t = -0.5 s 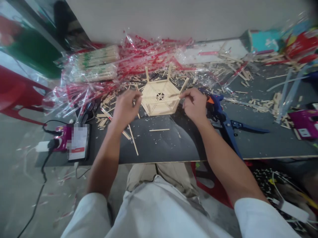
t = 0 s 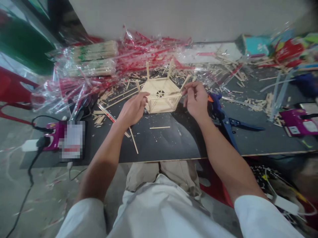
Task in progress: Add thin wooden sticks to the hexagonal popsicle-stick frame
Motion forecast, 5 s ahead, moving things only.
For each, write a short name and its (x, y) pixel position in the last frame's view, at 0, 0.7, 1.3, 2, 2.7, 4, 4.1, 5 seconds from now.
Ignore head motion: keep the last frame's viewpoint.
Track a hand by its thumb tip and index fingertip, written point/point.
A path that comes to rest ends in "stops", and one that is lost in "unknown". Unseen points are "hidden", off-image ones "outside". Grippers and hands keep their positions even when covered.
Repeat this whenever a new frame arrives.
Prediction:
hexagonal popsicle-stick frame: (160, 95) (160, 95) (161, 95) (161, 95) (160, 93) (155, 100) (155, 101) (159, 99)
left hand: (144, 100)/(150, 96) (153, 101)/(154, 97) (155, 112)/(152, 106) (154, 114)/(151, 107) (153, 113)/(151, 106) (131, 106)/(137, 98) (133, 104)/(139, 97) (139, 108)/(138, 106)
right hand: (188, 86)/(185, 88) (193, 88)/(179, 96) (182, 95)/(181, 93) (174, 99)/(179, 97) (177, 104)/(173, 103) (155, 119)/(154, 120) (156, 118)/(155, 119) (187, 91)/(183, 93)

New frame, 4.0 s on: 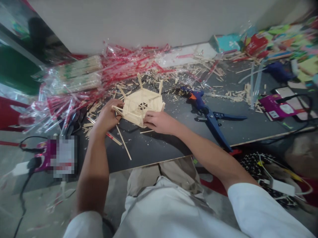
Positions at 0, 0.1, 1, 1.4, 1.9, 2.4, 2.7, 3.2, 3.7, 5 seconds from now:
left hand: (121, 115)/(125, 107) (122, 113)/(127, 105) (128, 116)/(127, 115) (132, 116)/(131, 112) (133, 114)/(132, 115) (142, 117)/(141, 110) (134, 112)/(133, 111) (142, 124)/(140, 123) (138, 120)/(137, 119) (114, 140)/(120, 138)
right hand: (144, 124)/(144, 125) (145, 124)/(145, 125) (168, 94)/(166, 96) (160, 107)/(157, 106) (160, 106)/(158, 105) (160, 106)/(158, 105) (166, 104)/(159, 105) (160, 118)/(158, 117) (159, 116)/(158, 116) (165, 127)/(165, 130)

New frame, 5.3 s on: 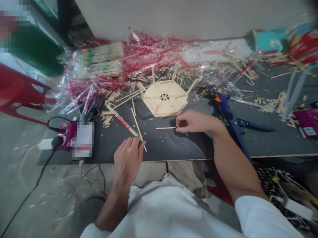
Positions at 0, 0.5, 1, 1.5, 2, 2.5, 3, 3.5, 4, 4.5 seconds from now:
long thin wooden stick: (139, 130) (137, 127) (134, 135) (145, 143) (194, 108) (199, 103) (182, 113) (181, 110) (181, 106) (182, 104)
left hand: (144, 143)/(140, 144) (143, 146)/(139, 154) (138, 154)/(137, 162) (145, 174)/(143, 183) (180, 141)/(176, 141) (166, 117)/(158, 122) (163, 115)/(155, 102) (160, 111)/(160, 104) (159, 110)/(159, 105) (159, 108)/(160, 101)
right hand: (177, 131)/(181, 131) (181, 131)/(185, 131) (180, 131)/(184, 130) (177, 133)/(185, 131) (187, 123)/(182, 120) (190, 119)/(186, 122) (190, 116)/(190, 115) (189, 114)/(190, 114) (191, 109)/(192, 110) (193, 105)/(193, 107)

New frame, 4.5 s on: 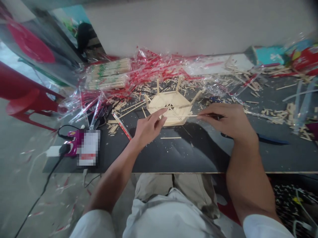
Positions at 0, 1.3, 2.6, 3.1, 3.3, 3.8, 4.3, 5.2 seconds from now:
long thin wooden stick: (188, 116) (189, 114) (189, 116) (189, 116) (189, 116) (187, 116) (187, 116) (191, 109)
left hand: (165, 118)/(166, 111) (165, 116)/(165, 113) (165, 117)/(166, 114) (165, 118)/(166, 114) (166, 118)/(166, 115) (165, 117)/(165, 114) (163, 117)/(164, 113) (169, 110)/(161, 115)
right hand: (199, 116)/(199, 118) (201, 114)/(201, 116) (198, 117)/(199, 118) (199, 118)/(199, 119) (200, 118)/(200, 119) (199, 118)/(199, 119) (195, 118)/(196, 120) (198, 109)/(196, 111)

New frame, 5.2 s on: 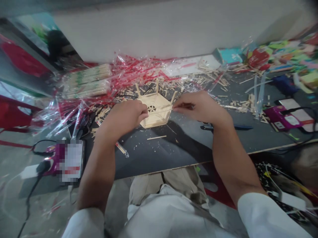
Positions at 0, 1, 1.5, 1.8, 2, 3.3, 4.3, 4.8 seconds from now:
long thin wooden stick: (169, 109) (164, 113) (161, 111) (161, 111) (163, 111) (162, 111) (165, 113) (164, 114)
left hand: (149, 113)/(144, 119) (145, 116)/(144, 118) (144, 114)/(144, 117) (148, 114)/(148, 117) (154, 116)/(154, 117) (154, 116)/(154, 119) (154, 117)/(151, 120) (146, 110)/(146, 111)
right hand: (174, 109)/(173, 111) (169, 115)/(164, 115) (169, 114)/(165, 114) (167, 115)/(165, 116) (168, 115)/(166, 116) (168, 115)/(167, 117) (172, 115)/(167, 116) (173, 115)/(168, 118)

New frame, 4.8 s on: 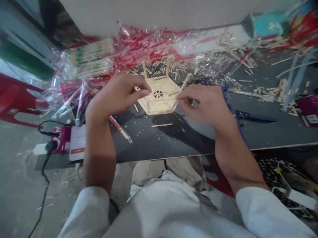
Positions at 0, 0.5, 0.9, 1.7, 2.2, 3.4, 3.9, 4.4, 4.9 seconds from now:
long thin wooden stick: (172, 98) (172, 98) (175, 97) (178, 97) (178, 97) (173, 130) (173, 129) stops
left hand: (151, 92)/(151, 94) (159, 104)/(159, 97) (171, 101)/(170, 101) (171, 100)/(168, 102) (170, 102)/(169, 103) (165, 131)/(165, 133) (167, 131)/(165, 133) stops
right hand: (183, 99)/(176, 102) (182, 101)/(175, 102) (183, 100)/(175, 102) (183, 100)/(176, 102) (184, 101)/(176, 103) (176, 130)/(170, 134) (176, 131)/(170, 133) (176, 131)/(170, 133) (177, 128)/(172, 129)

